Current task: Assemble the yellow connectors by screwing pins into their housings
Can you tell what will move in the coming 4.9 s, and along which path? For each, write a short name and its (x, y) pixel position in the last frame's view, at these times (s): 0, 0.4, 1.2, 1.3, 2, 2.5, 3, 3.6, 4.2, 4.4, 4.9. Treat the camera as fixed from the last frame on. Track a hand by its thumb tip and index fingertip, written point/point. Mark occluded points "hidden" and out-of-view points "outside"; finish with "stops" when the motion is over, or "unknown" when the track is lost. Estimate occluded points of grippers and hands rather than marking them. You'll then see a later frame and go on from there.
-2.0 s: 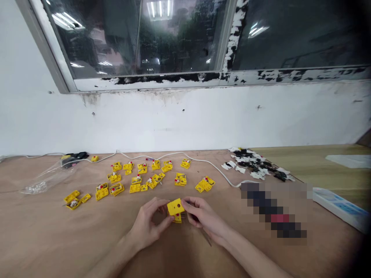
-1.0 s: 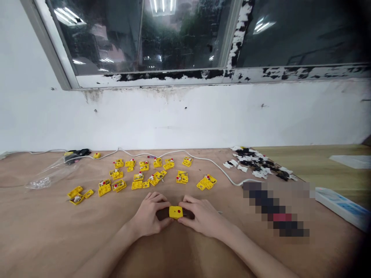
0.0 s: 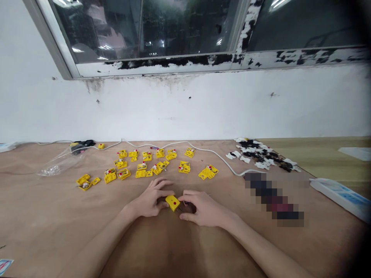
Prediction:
yellow connector cover with red dot: (172, 202) (172, 202) (172, 202) (172, 202) (172, 202) (173, 202) (180, 207) stops
purple-handled screwdriver: (187, 203) (190, 186) (192, 182) (191, 183) (192, 183) (196, 181) (191, 184) (186, 189) (180, 191) (183, 190) (180, 192)
left hand: (168, 206)/(178, 198) (155, 197)/(166, 184) (169, 186)/(167, 192) (170, 187)/(168, 193) (176, 192)/(173, 197) (171, 202)/(176, 187) (181, 219)/(180, 204) stops
right hand: (182, 217)/(176, 204) (191, 187)/(183, 186) (198, 179)/(201, 178) (197, 179)/(200, 179) (196, 181)/(197, 172) (196, 181)/(204, 170) (190, 186)/(195, 173) (186, 190)/(183, 179) (180, 193)/(172, 184) (181, 191)/(174, 182) (176, 195)/(166, 189)

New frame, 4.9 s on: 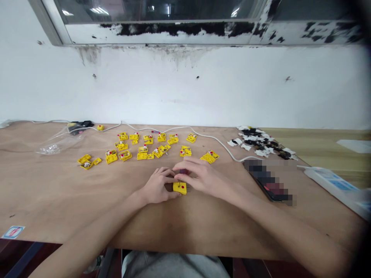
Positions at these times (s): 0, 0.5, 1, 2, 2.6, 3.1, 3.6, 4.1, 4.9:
yellow connector cover with red dot: (180, 187) (180, 187) (181, 188) (180, 188) (180, 188) (179, 187) (54, 184) (47, 178) (34, 167)
purple-handled screwdriver: (183, 173) (183, 175) (183, 175) hidden hidden (181, 181) (185, 176) (186, 174) (203, 173)
open yellow connector housing: (209, 156) (209, 156) (209, 156) (209, 156) (209, 156) (209, 156) (209, 156) (209, 156) (196, 165)
square yellow cover plate: (213, 156) (213, 156) (213, 156) (213, 156) (213, 156) (213, 156) (213, 156) (213, 156) (196, 166)
left hand: (180, 196)/(182, 184) (181, 196)/(182, 185) (181, 197)/(182, 185) (180, 196)/(183, 184) (181, 196)/(183, 184) (178, 197)/(181, 185) (66, 190)/(68, 186) unknown
right hand: (179, 175)/(170, 170) (183, 174)/(171, 168) (186, 174)/(189, 175) (186, 182)/(187, 180) (188, 183)/(189, 181) (182, 181)/(189, 178) (185, 175)/(186, 180) (186, 175)/(190, 175) (198, 166)/(194, 157)

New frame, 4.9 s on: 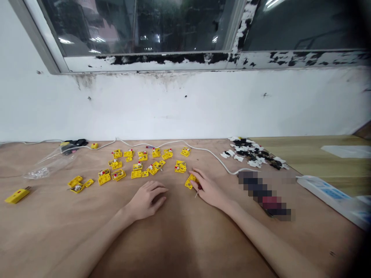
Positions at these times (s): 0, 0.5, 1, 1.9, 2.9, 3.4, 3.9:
purple-handled screwdriver: (199, 189) (188, 203) (187, 214) (185, 207) (196, 205) (197, 194) (201, 185)
open yellow connector housing: (190, 182) (173, 197) (164, 198) (163, 196) (165, 213) (164, 212) (167, 213)
square yellow cover plate: (192, 182) (181, 190) (177, 198) (176, 193) (180, 192) (187, 185) (186, 185)
small yellow cap: hidden (163, 196) (156, 196) (154, 196) hidden hidden (153, 193)
left hand: (165, 199)/(170, 193) (168, 202)/(169, 194) (164, 205)/(166, 192) (164, 204)/(165, 189) (158, 222)/(175, 205) (166, 225)/(165, 208) (154, 196)/(154, 189)
right hand: (194, 182)/(189, 172) (180, 196)/(176, 182) (185, 206)/(172, 188) (182, 200)/(167, 184) (184, 196)/(182, 190) (188, 188)/(185, 184) (189, 182)/(199, 191)

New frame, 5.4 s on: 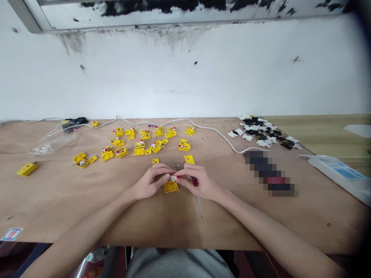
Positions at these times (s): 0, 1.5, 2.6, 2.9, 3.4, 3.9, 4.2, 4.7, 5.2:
purple-handled screwdriver: (195, 185) (182, 189) (207, 151) (194, 173) (189, 169) (193, 166) (191, 176) (197, 171) (193, 168)
left hand: (171, 177)/(177, 177) (172, 195)/(176, 173) (171, 190)/(176, 187) (173, 188)/(180, 181) (174, 189)/(179, 177) (174, 188)/(178, 178) (174, 188)/(177, 180) (173, 187)/(177, 181) (173, 184)/(176, 177)
right hand: (178, 180)/(174, 178) (182, 182)/(178, 190) (204, 153)/(200, 150) (188, 172)/(182, 169) (184, 170)/(182, 168) (189, 167)/(187, 167) (187, 174)/(180, 170) (193, 172)/(188, 172) (189, 170)/(188, 170)

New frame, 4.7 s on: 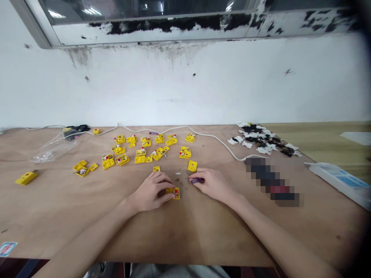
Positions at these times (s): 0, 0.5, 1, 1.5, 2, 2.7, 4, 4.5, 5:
purple-handled screwdriver: (198, 180) (194, 176) (190, 186) (194, 184) (191, 175) (197, 179) stops
small metal pin: (179, 183) (179, 185) (178, 187) (178, 185) (177, 185) (178, 189) (180, 195) stops
left hand: (175, 196)/(178, 190) (175, 193)/(178, 186) (173, 189)/(177, 187) (175, 189)/(179, 187) (174, 187)/(175, 189) (176, 190)/(176, 192) (175, 199)/(180, 188) stops
right hand: (195, 180)/(189, 180) (191, 178)/(190, 178) (180, 190)/(178, 182) (179, 186)/(179, 186) (186, 176)/(180, 173) (182, 192)/(177, 191) (185, 196)/(179, 200) (185, 197)/(179, 202) (184, 197)/(179, 198)

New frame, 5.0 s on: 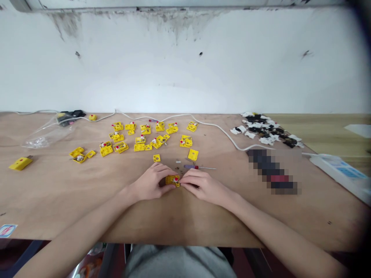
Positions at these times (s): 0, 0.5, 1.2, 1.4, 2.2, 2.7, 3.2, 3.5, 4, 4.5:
purple-handled screwdriver: (197, 167) (197, 167) (197, 167) (197, 167) (193, 167) (197, 165) (203, 161) (201, 164) stops
small white plastic piece: (178, 161) (178, 161) (178, 161) (178, 161) (178, 161) (178, 161) (178, 161) (177, 163) (163, 173) (164, 174)
left hand: (176, 188)/(179, 178) (176, 188)/(179, 179) (175, 188)/(177, 176) (175, 188)/(177, 176) (176, 188)/(178, 175) (169, 175)/(172, 165) (163, 165)/(169, 158) (170, 168)/(177, 166) (161, 175)/(165, 169) (163, 178)/(166, 172)
right hand: (184, 184)/(178, 185) (185, 185)/(179, 188) (185, 185)/(182, 184) (186, 185)/(181, 185) (194, 169)/(186, 166) (196, 166)/(196, 166) (203, 162)/(196, 159) (201, 164)/(195, 163) stops

